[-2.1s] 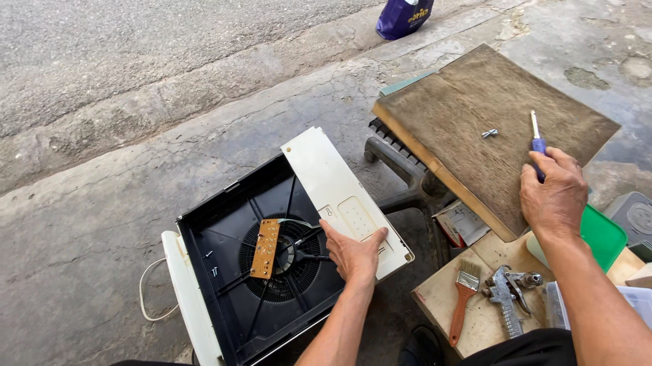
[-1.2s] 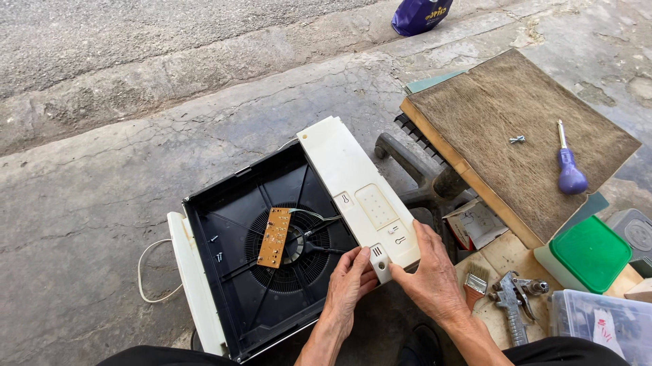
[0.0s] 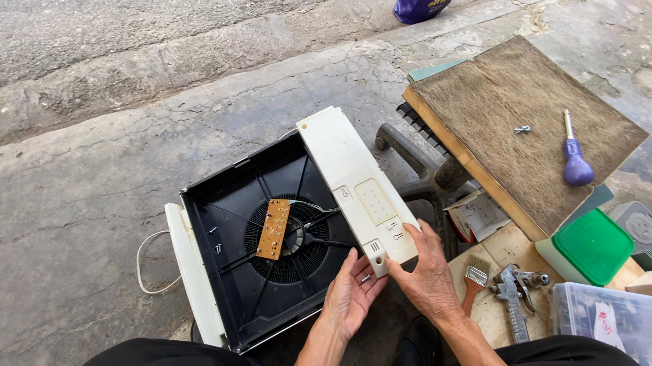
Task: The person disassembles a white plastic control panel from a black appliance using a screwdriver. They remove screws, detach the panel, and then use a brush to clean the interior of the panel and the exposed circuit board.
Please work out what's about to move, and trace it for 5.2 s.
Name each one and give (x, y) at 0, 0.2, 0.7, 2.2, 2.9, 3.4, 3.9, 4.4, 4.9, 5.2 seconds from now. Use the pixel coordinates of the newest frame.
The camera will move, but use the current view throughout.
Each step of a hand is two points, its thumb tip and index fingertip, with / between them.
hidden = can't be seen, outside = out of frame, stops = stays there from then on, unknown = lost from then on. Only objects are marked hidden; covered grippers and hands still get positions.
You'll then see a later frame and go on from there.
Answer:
white plastic control panel: (357, 187) (358, 186) (359, 188) (292, 220) (281, 232) (216, 241) (212, 250) (249, 240) (278, 233) (279, 233)
brown circuit board: (273, 229) (273, 229) (273, 229) (273, 229) (273, 229) (273, 229) (265, 225) (297, 239) (357, 240) (377, 216)
left hand: (352, 248)/(372, 250) (327, 250)/(326, 239) (273, 212)/(263, 203) (267, 228)/(311, 218) (272, 240)/(295, 235) (219, 256)/(217, 249) (211, 264)/(211, 255) (246, 250)/(246, 246) (274, 249)/(273, 232) (276, 241)/(273, 227)
right hand: (391, 265)/(406, 224) (392, 262)/(407, 222) (392, 263)/(412, 219) (326, 320)/(318, 309) (294, 351)/(289, 332) (318, 245)/(314, 247) (275, 240)/(276, 251) (330, 242)/(323, 235) (399, 233)/(388, 231) (441, 202)/(412, 209)

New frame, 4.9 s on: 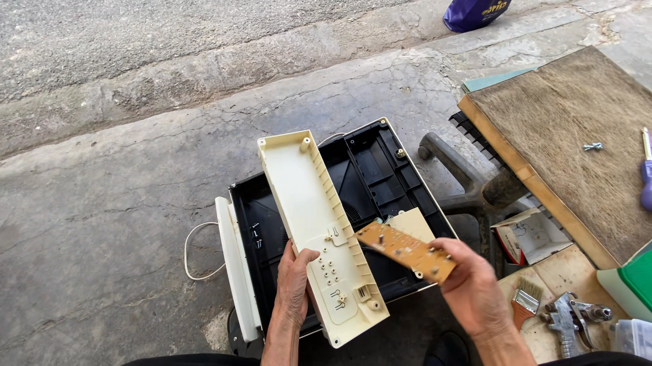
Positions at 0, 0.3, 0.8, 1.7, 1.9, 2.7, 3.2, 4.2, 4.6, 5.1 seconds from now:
white plastic control panel: (319, 236) (320, 236) (318, 237) (320, 236) (322, 234) (397, 222) (442, 244) (336, 201) (267, 210) (257, 215)
brown circuit board: (404, 251) (426, 229) (425, 216) (416, 238) (415, 247) (392, 261) (378, 270) stops
orange-handled paintbrush: (523, 307) (523, 307) (523, 307) (523, 307) (523, 307) (529, 305) (524, 307) (395, 230) (391, 219) (370, 247)
left hand: (314, 251)/(313, 235) (317, 244)/(314, 230) (317, 241)/(309, 229) (324, 241)/(316, 230) (327, 241)/(322, 234) (393, 236)/(387, 223) (447, 250)/(436, 231) (319, 213)/(377, 216) (243, 236)/(287, 214) (227, 242)/(272, 215)
right hand: (444, 248)/(431, 245) (492, 220)/(459, 224) (496, 210)/(462, 219) (443, 235)/(444, 227) (434, 240)/(438, 227) (518, 300)/(524, 297) (520, 318)/(517, 297) (383, 254)/(384, 240) (402, 237)/(389, 206) (384, 240)/(370, 233)

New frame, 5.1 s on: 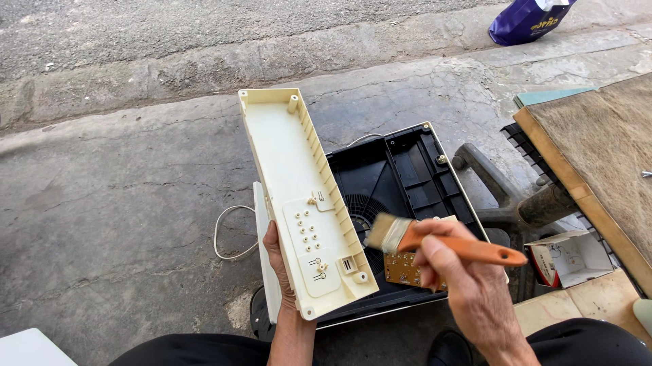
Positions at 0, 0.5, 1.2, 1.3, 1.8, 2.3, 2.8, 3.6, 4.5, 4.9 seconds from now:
white plastic control panel: (304, 201) (329, 207) (325, 199) (320, 200) (328, 193) (326, 196) (301, 196) (301, 195) (314, 196) (324, 200)
orange-handled paintbrush: (433, 242) (356, 247) (401, 237) (404, 250) (383, 267) (362, 272) (350, 265) (363, 240) (343, 240) (360, 230)
left hand: (275, 223)/(316, 203) (293, 226)/(338, 213) (295, 218)/(336, 203) (294, 219)/(331, 203) (312, 218)/(338, 214) (323, 223)/(340, 227) (290, 222)/(323, 223) (294, 222)/(330, 212) (308, 222)/(343, 213) (311, 223)/(348, 217)
right hand: (436, 239)/(419, 232) (338, 235)/(331, 241) (384, 240)/(382, 238) (396, 243)/(392, 245) (375, 266)/(373, 276) (361, 271)/(361, 277) (348, 266)/(344, 274) (361, 237)/(357, 229) (347, 228)/(344, 231) (358, 231)/(360, 245)

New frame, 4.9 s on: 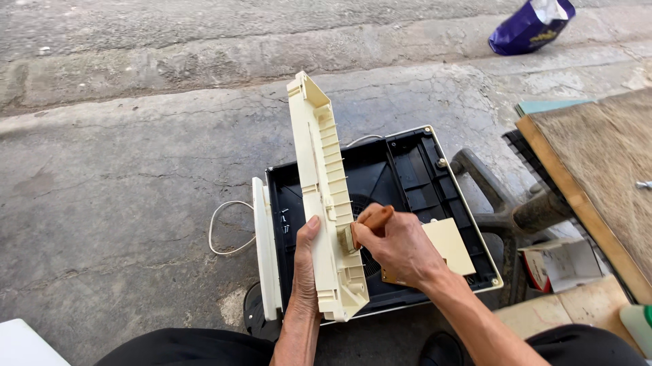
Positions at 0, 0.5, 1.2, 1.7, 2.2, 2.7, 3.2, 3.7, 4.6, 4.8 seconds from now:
white plastic control panel: (326, 197) (347, 206) (381, 216) (378, 220) (378, 223) (370, 223) (369, 225) (339, 221) (286, 226) (282, 227)
orange-handled paintbrush: (365, 227) (366, 226) (409, 149) (422, 137) (425, 144) (474, 119) (435, 136) (410, 103) (315, 129) (298, 167)
left hand: (313, 220)/(348, 215) (336, 225)/(362, 228) (369, 248)/(385, 232) (363, 247)/(384, 236) (358, 248)/(381, 253) (359, 243)/(377, 225) (361, 246)/(360, 221) (333, 243)/(333, 216) (276, 242)/(292, 223) (276, 246)/(300, 230)
right hand: (359, 229)/(360, 243) (359, 224)/(358, 233) (412, 149)/(402, 140) (417, 144)/(410, 133) (418, 157)/(408, 145) (466, 109)/(460, 111) (440, 123)/(428, 129) (409, 93)/(408, 96) (301, 135)/(295, 158) (304, 162)/(293, 155)

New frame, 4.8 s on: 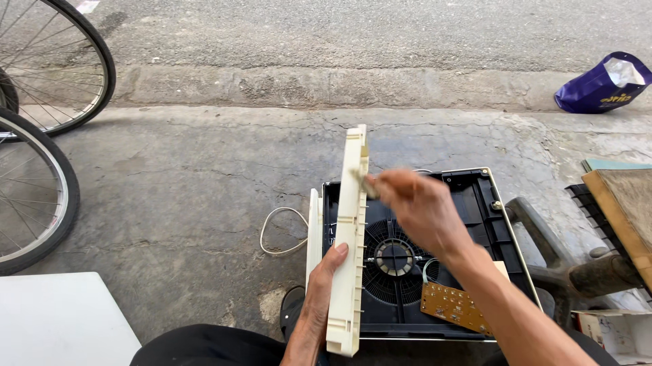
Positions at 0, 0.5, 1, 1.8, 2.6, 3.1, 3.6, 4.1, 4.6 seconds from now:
white plastic control panel: (349, 236) (365, 235) (372, 229) (396, 246) (381, 240) (418, 252) (402, 233) (400, 231) (404, 243)
orange-handled paintbrush: (379, 184) (421, 194) (420, 222) (458, 136) (404, 251) (441, 241) (460, 283) (466, 256) (436, 260)
left hand: (345, 250)/(362, 243) (361, 242)/(354, 234) (365, 238)/(359, 230) (383, 256)/(403, 269) (349, 238)/(391, 241) (389, 251)/(411, 259) (392, 245)/(407, 257) (395, 251)/(383, 231) (401, 258)/(387, 236)
right hand: (386, 181)/(377, 174) (403, 208)/(400, 223) (403, 229)/(404, 248) (457, 140)/(455, 144) (401, 257)/(387, 249) (432, 237)/(426, 236) (440, 277)/(434, 287) (445, 241)/(427, 247) (416, 238)/(409, 249)

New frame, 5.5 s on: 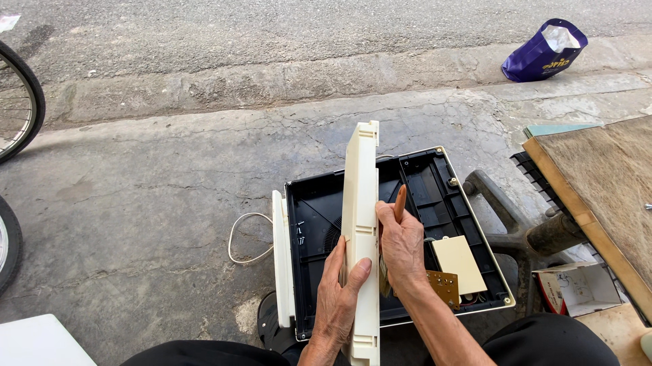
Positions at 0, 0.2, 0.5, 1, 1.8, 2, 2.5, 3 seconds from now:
white plastic control panel: (362, 240) (374, 242) (391, 249) (407, 255) (610, 228) outside outside (633, 175)
orange-handled paintbrush: (396, 219) (411, 206) (432, 205) (445, 242) outside outside outside outside
left hand: (364, 260)/(342, 235) (377, 267)/(351, 237) (391, 277)/(368, 244) (402, 278)/(386, 253) outside/(548, 203) outside/(592, 176) outside/(643, 150) outside/(635, 162)
right hand: (380, 203)/(375, 215) (394, 189)/(390, 205) (416, 175)/(418, 200) (423, 214)/(421, 211) outside/(650, 218) outside outside outside

